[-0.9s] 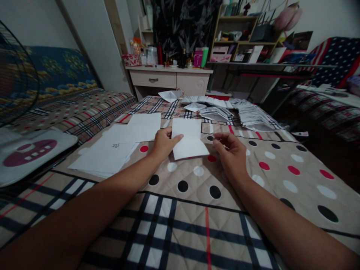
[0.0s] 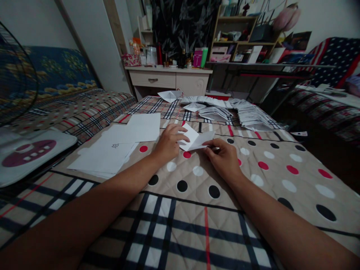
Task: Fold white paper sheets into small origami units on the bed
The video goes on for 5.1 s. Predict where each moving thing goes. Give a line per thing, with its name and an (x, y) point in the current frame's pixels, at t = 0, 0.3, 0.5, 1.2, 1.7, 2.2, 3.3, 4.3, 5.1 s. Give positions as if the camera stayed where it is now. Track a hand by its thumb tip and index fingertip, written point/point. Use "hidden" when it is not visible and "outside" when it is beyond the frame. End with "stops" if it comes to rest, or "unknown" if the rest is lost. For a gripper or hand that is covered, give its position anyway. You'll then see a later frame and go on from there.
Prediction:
left hand: (174, 142)/(189, 141) (176, 145)/(191, 142) (181, 143)/(189, 142) (190, 152)/(190, 155) (190, 153)/(189, 156) (190, 155)/(190, 157) (189, 151)/(183, 154) (187, 148)/(184, 148) (187, 149)/(186, 145)
right hand: (206, 148)/(202, 145) (208, 144)/(208, 143) (210, 143)/(210, 142) (207, 149)/(201, 147) (202, 153)/(203, 156) stops

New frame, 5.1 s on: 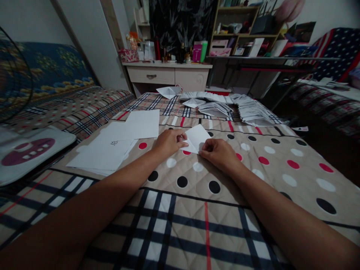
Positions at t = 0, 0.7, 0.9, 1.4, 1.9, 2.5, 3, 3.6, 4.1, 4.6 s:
left hand: (187, 145)/(186, 141) (186, 145)/(185, 144) (186, 144)/(186, 143) (186, 143)/(188, 142) (185, 143)/(187, 143) (187, 143)/(190, 142) (187, 142)/(190, 142) (190, 145)/(189, 146) (196, 150)/(189, 147) (195, 152)/(190, 143)

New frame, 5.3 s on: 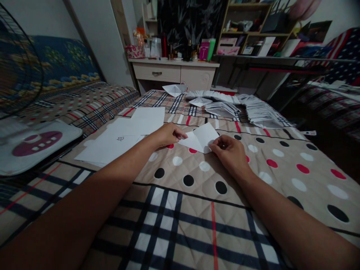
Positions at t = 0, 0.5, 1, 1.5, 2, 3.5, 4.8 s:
left hand: (176, 141)/(187, 139) (176, 133)/(184, 130) (191, 150)/(197, 143) (194, 154)/(196, 155) (198, 150)/(198, 150) (198, 144)/(202, 147) (204, 149)/(200, 149)
right hand: (211, 145)/(213, 147) (214, 141)/(218, 135) (216, 140)/(216, 139) (218, 142)/(217, 138) (217, 137)/(216, 140) (214, 137)/(213, 137) (214, 138)/(213, 134)

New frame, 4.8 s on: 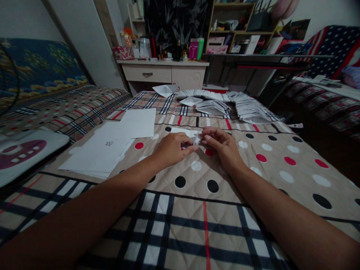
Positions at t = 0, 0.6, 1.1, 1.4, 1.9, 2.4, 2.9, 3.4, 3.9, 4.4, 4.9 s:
left hand: (196, 148)/(192, 148) (191, 141)/(190, 146) (193, 141)/(192, 148) (186, 144)/(190, 143) (186, 152)/(188, 149) (186, 152)/(188, 144) (183, 152)/(193, 138) (186, 150)/(189, 147) (183, 158)/(188, 156) (180, 159)/(187, 159) (180, 159)/(188, 159)
right hand: (203, 137)/(203, 133) (199, 142)/(199, 135) (201, 141)/(202, 131) (207, 146)/(200, 144) (206, 148)/(194, 150) (197, 140)/(197, 138) (194, 142)/(195, 138) (196, 139)/(195, 135) (195, 138)/(196, 139) stops

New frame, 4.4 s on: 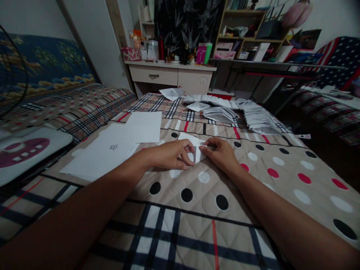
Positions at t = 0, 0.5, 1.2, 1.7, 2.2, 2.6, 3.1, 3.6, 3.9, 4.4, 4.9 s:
left hand: (187, 169)/(194, 169) (186, 169)/(195, 169) (189, 165)/(193, 166) (193, 163)/(197, 162) (199, 159)/(200, 154) (198, 160)/(200, 155) (198, 158)/(200, 155) (199, 159)/(201, 160) (195, 158)/(197, 160) (192, 160)/(196, 161) (197, 158)/(199, 157)
right hand: (202, 147)/(204, 147) (203, 149)/(204, 149) (202, 148)/(204, 148) (202, 148)/(204, 148) (203, 148)/(204, 148) (202, 147)/(204, 148) (203, 147)/(204, 148) (204, 147)/(205, 147) (200, 147)/(199, 135) (187, 159)/(194, 135) (187, 175)/(194, 147)

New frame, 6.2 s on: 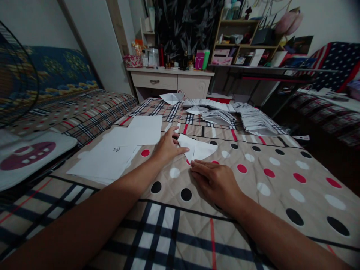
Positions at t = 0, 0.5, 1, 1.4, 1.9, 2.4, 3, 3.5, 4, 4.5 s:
folded white paper sheet: (196, 149) (198, 141) (204, 146) (204, 142) (199, 140) (200, 141) (201, 142) (207, 154) (198, 163) (194, 173)
left hand: (189, 150)/(178, 127) (192, 142)/(185, 136) (192, 138)/(190, 142) (199, 143)/(194, 145) (201, 153)/(200, 152) (203, 154)/(199, 151) (202, 151)/(198, 150) (199, 160)/(194, 162) (193, 149)/(192, 150) (194, 159)/(194, 155)
right hand: (196, 172)/(189, 172) (206, 151)/(215, 147) (212, 147)/(213, 151) (210, 147)/(212, 150) (212, 149)/(227, 136) (210, 147)/(213, 150) (212, 147)/(214, 158) (208, 150)/(209, 144) (214, 143)/(210, 150) (202, 161)/(204, 162)

